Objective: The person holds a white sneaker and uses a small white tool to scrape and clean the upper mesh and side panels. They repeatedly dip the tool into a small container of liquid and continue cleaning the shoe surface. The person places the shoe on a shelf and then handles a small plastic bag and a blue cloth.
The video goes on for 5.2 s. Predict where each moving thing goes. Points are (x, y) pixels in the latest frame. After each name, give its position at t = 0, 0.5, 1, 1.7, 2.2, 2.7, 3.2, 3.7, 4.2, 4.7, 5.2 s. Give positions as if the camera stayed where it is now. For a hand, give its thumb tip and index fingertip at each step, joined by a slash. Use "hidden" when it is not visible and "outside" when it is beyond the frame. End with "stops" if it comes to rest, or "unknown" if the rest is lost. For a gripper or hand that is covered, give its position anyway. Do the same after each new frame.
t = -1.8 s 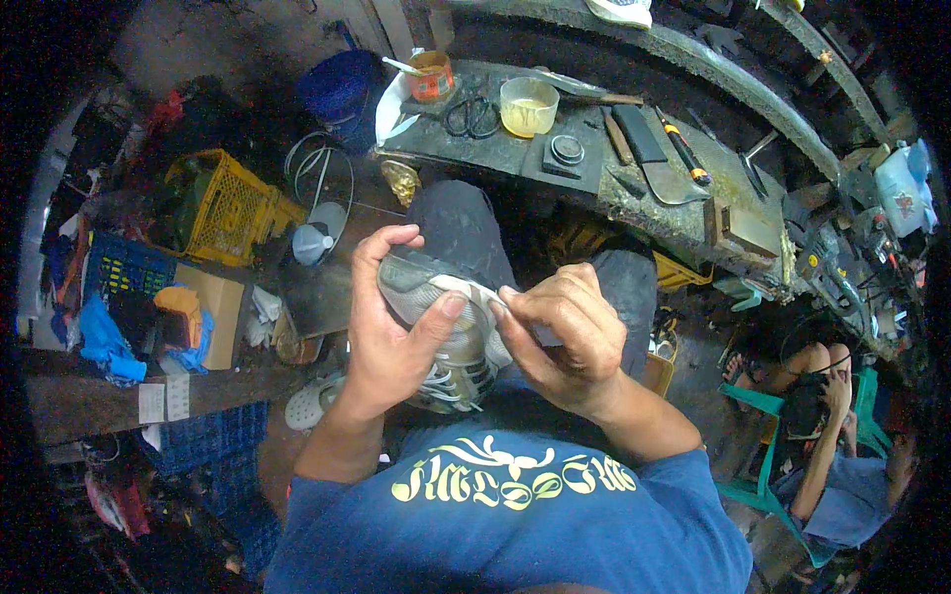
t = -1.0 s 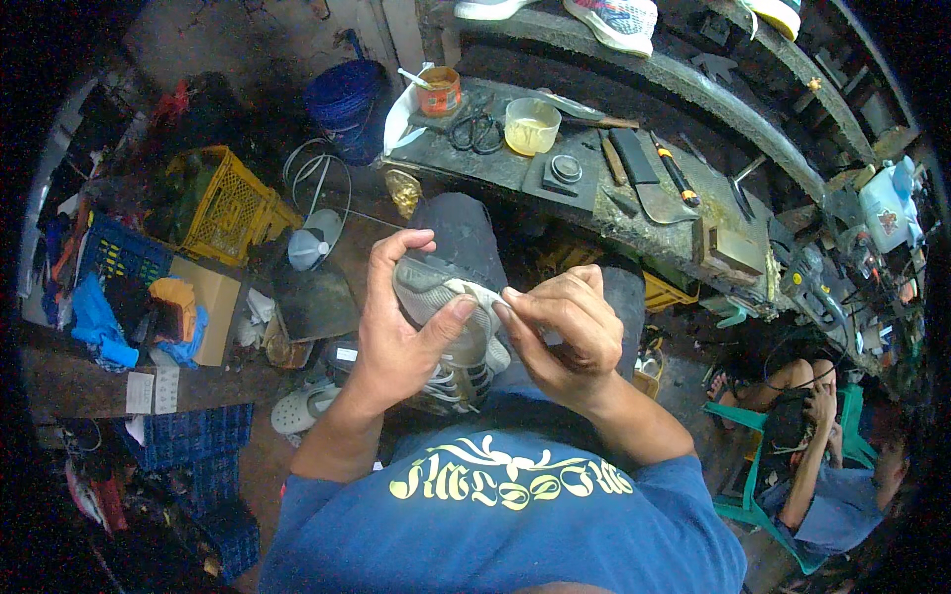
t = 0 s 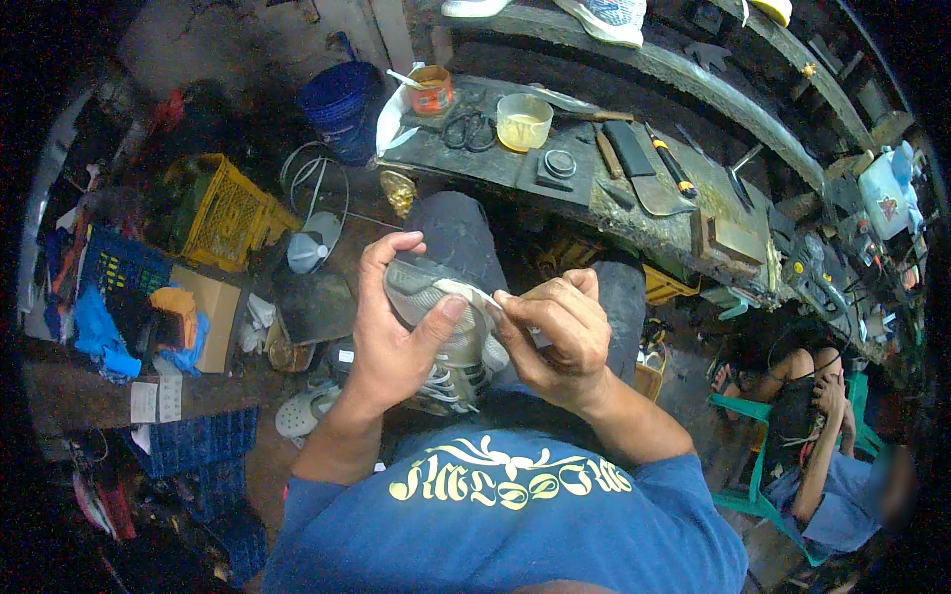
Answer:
white-grey sneaker: (450, 333) (466, 324) (469, 326) (462, 326) (456, 327) (456, 328) (413, 317) (481, 323) (541, 367) (537, 377) (533, 380)
small white pointed tool: (478, 294) (520, 323) (551, 334) (522, 313) (517, 312) (520, 304) (569, 239) (535, 226) (575, 284) stops
left hand: (463, 303)/(414, 238) (499, 311)/(448, 238) (501, 316)/(447, 236) unknown
right hand: (497, 321)/(499, 301) (519, 340)/(513, 299) (534, 346)/(541, 324) (504, 320)/(520, 302) (511, 322)/(518, 305) (510, 314)/(519, 300) (591, 251)/(558, 235) (562, 229)/(521, 231) (599, 278)/(568, 286) (601, 279)/(560, 284) (597, 281)/(559, 286)

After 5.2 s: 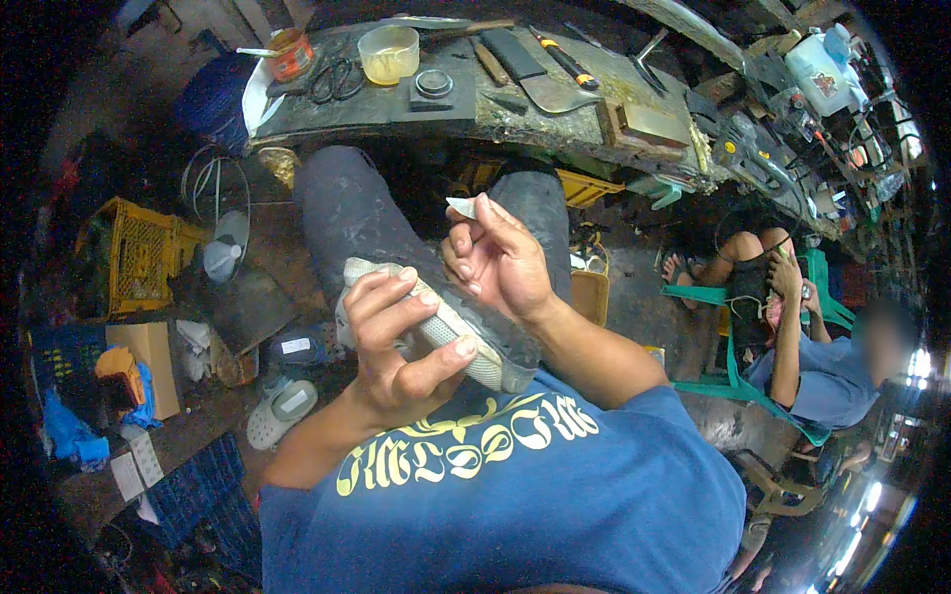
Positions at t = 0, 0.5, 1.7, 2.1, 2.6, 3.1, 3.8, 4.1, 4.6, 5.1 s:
white-grey sneaker: (440, 322) (455, 333) (306, 281) (303, 281) (344, 269) (365, 272) stops
small white pointed tool: (464, 206) (459, 199) (394, 19) (395, 29) (396, 42) (387, 124) (382, 193) (384, 192) (377, 196) (395, 190)
left hand: (466, 349)/(467, 350) (482, 391)/(477, 285) (285, 313)/(260, 239) (277, 308)/(244, 246) (350, 237)/(317, 195) (366, 213)/(350, 207) (371, 221)/(354, 211) stops
right hand: (493, 193)/(450, 210) (490, 183)/(467, 208) (411, 30)/(411, 21) (399, 39)/(400, 33) (405, 33)/(406, 30) (398, 120)/(402, 111) (394, 183)/(396, 174) (397, 184)/(398, 176) (387, 196)/(387, 184) (424, 182)/(404, 172)

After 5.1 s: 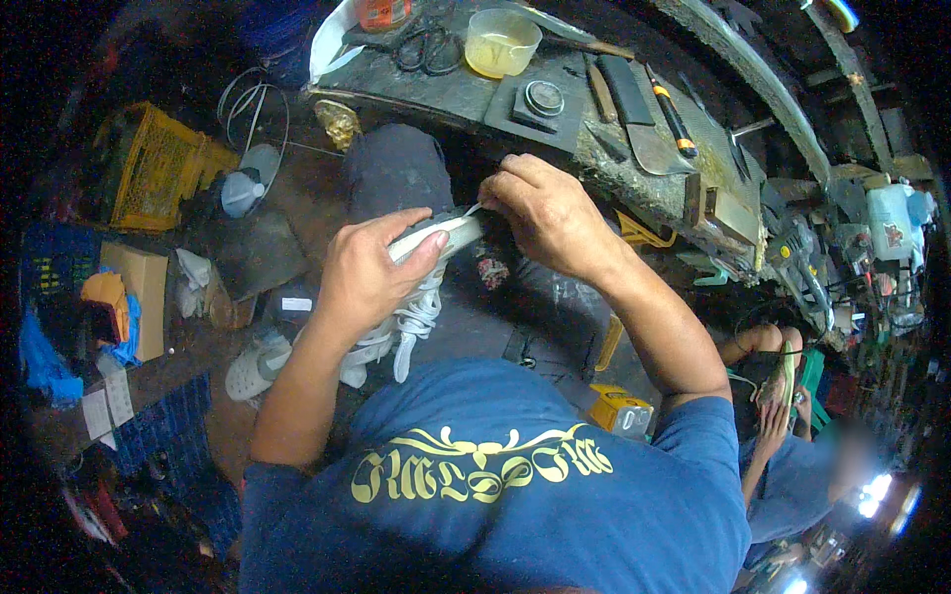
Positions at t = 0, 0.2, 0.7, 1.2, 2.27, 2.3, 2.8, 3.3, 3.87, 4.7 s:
white-grey sneaker: (421, 288) (417, 286) (416, 287) (416, 286) (420, 284) (419, 285) (412, 319) (417, 287) stops
small white pointed tool: (473, 209) (478, 207) (461, 217) (462, 218) (468, 215) (468, 215) (475, 199) (484, 182) (464, 212) (475, 213)
right hand: (507, 209)/(490, 194) (513, 203)/(503, 192) (493, 227)/(481, 207) (485, 219)/(485, 210) (502, 216)/(489, 203) (499, 217)/(487, 203) (466, 239)/(461, 220) (508, 186)/(510, 175) (481, 218)/(482, 207) (517, 217)/(493, 198)

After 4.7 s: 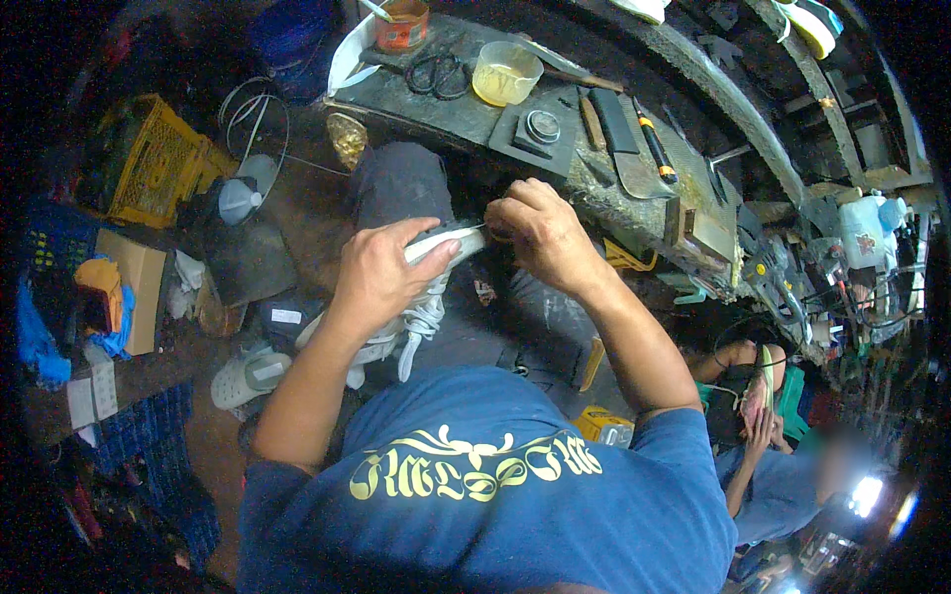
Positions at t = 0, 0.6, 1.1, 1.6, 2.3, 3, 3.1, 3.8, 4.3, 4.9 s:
white-grey sneaker: (426, 293) (416, 319) (421, 291) (421, 288) (350, 269) (381, 281) (384, 283) (410, 335) stops
small white pointed tool: (477, 227) (471, 224) (467, 222) (482, 219) (562, 237) (529, 248) (523, 275) (512, 297) (505, 300) (499, 298)
left hand: (452, 246)/(430, 225) (458, 252)/(441, 226) (451, 240)/(428, 217) (444, 240)/(422, 217) (316, 221)/(325, 188) (296, 217)/(373, 206) (290, 225)/(375, 205) (304, 288)/(299, 220) (295, 289)/(295, 219) (269, 264)/(275, 244)
right hand: (515, 233)/(495, 214) (475, 244)/(470, 225) (497, 222)/(487, 212) (508, 221)/(504, 210) (567, 254)/(559, 242) (520, 274)/(519, 249) (505, 287)/(509, 249) (503, 353)/(514, 258) (496, 353)/(507, 263) (487, 349)/(499, 261)

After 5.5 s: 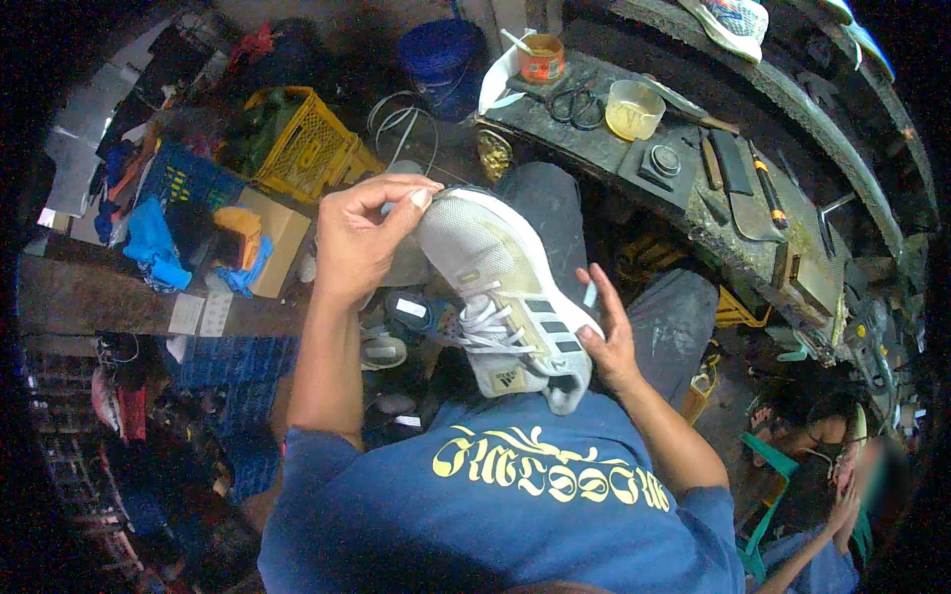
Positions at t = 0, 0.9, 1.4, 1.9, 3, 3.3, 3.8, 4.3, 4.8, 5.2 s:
white-grey sneaker: (508, 297) (512, 298) (561, 321) (543, 312) (550, 320) (544, 321) (534, 299) (523, 270) (544, 285) (542, 279)
small white pointed tool: (590, 294) (617, 278) (633, 293) (630, 291) (705, 155) (666, 114) (652, 109) (638, 105) (660, 104) (658, 169)
left hand: (422, 197)/(430, 196) (460, 209)/(464, 203) (531, 325)/(526, 304) (519, 258)/(519, 238) (511, 280)/(504, 241) (503, 291)/(496, 238) (498, 268)/(487, 219) (488, 193)/(485, 162) (534, 213)/(542, 186) (543, 182)/(552, 172)
right hand: (576, 332)/(596, 268) (613, 299)/(620, 282) (626, 310)/(632, 293) (624, 308)/(625, 296) (711, 174)/(713, 162) (683, 127)/(681, 114) (638, 95)/(639, 92) (652, 108)/(653, 104) (675, 112)/(668, 109) (678, 179)/(671, 163)

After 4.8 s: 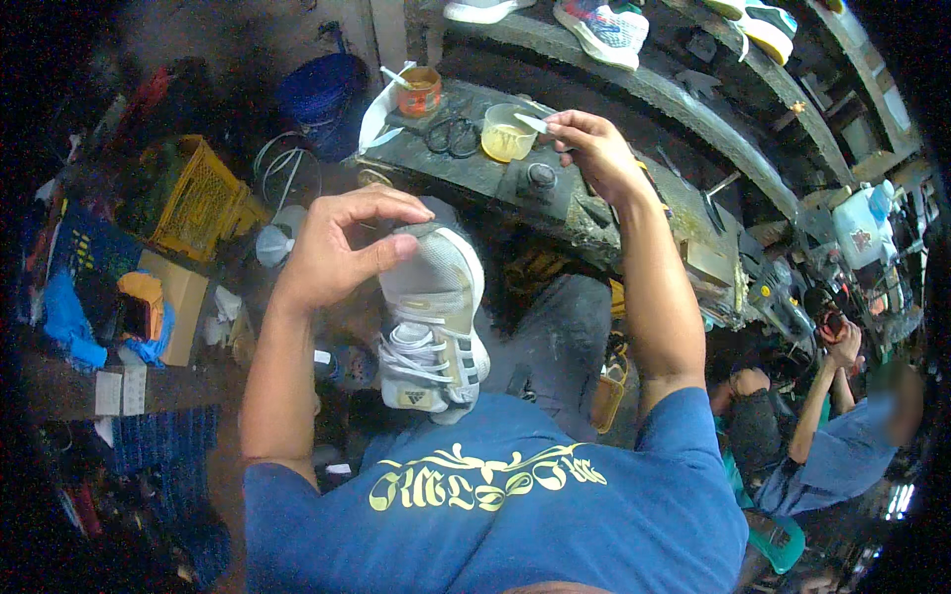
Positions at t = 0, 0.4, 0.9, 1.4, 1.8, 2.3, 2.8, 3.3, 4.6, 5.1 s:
small white pointed tool: (533, 123) (531, 189) (469, 216) (498, 203) (484, 230) (463, 243) (460, 241) (455, 244) (473, 253) (482, 254)
left hand: (415, 251)/(421, 222) (421, 218)/(430, 207) (431, 211)/(439, 203) (439, 238)/(432, 210) (444, 239)/(428, 175) (451, 253)/(429, 163) (452, 258)/(429, 161) (448, 269)/(419, 165) (454, 277)/(422, 165) (455, 277)/(418, 164)
right hand: (548, 130)/(541, 127) (551, 196)/(544, 181) (520, 243)/(490, 209) (519, 218)/(514, 202) (496, 243)/(494, 222) (473, 271)/(479, 246) (475, 263)/(478, 241) (477, 263)/(476, 243) (495, 273)/(495, 257) (500, 274)/(499, 259)

